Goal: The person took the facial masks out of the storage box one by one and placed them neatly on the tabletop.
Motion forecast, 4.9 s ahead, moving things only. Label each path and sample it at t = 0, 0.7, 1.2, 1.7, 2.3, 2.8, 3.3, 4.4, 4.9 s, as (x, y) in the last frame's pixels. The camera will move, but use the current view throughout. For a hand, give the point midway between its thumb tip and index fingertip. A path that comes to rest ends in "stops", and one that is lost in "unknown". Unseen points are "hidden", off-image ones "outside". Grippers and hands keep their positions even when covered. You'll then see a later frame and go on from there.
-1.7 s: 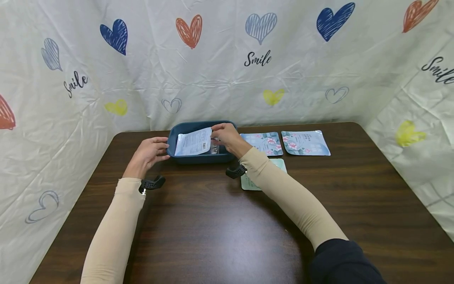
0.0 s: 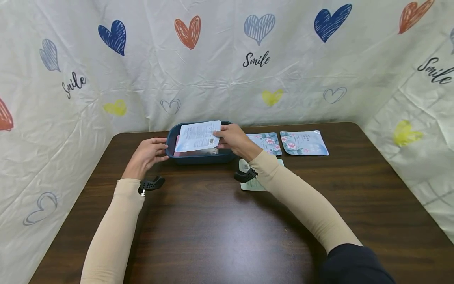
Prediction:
light blue facial mask packet with printed text: (199, 136) (217, 139) (237, 143) (259, 146) (282, 151) (296, 155) (310, 160) (315, 171) (314, 173)
right hand: (218, 132) (238, 133) (259, 138) (280, 142) (305, 148) (319, 152) (334, 157) (338, 170) (348, 167)

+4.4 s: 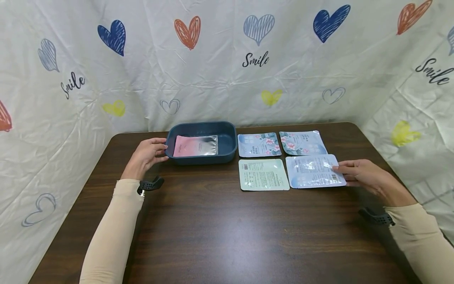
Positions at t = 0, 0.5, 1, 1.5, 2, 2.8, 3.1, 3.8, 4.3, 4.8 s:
right hand: (338, 170) (347, 167) (331, 157) (304, 144) (278, 134) (245, 131) (236, 130) (223, 130) (217, 132) (217, 134)

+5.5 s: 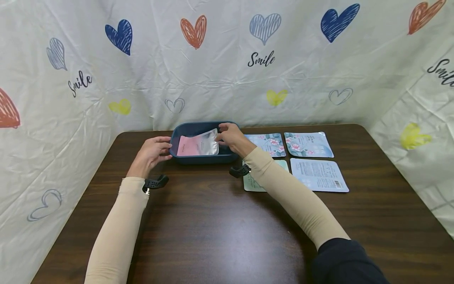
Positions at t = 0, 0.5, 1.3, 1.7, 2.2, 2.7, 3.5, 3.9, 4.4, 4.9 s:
pink and silver facial mask packet: (199, 144) (196, 144) (201, 136) (206, 133) (217, 135) (231, 146) (255, 168) (261, 183) (270, 199) (276, 213)
right hand: (222, 132) (216, 136) (223, 131) (230, 128) (243, 128) (259, 139) (284, 159) (289, 174) (297, 190) (302, 204)

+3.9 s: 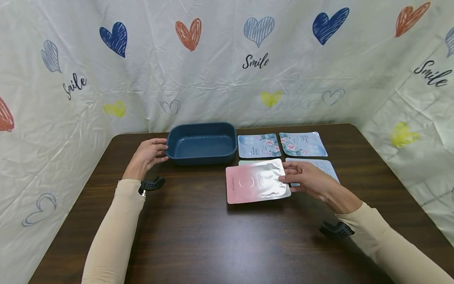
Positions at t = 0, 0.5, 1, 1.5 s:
pink and silver facial mask packet: (258, 182) (267, 198) (272, 212) (273, 213)
right hand: (284, 173) (293, 189) (298, 202) (302, 203)

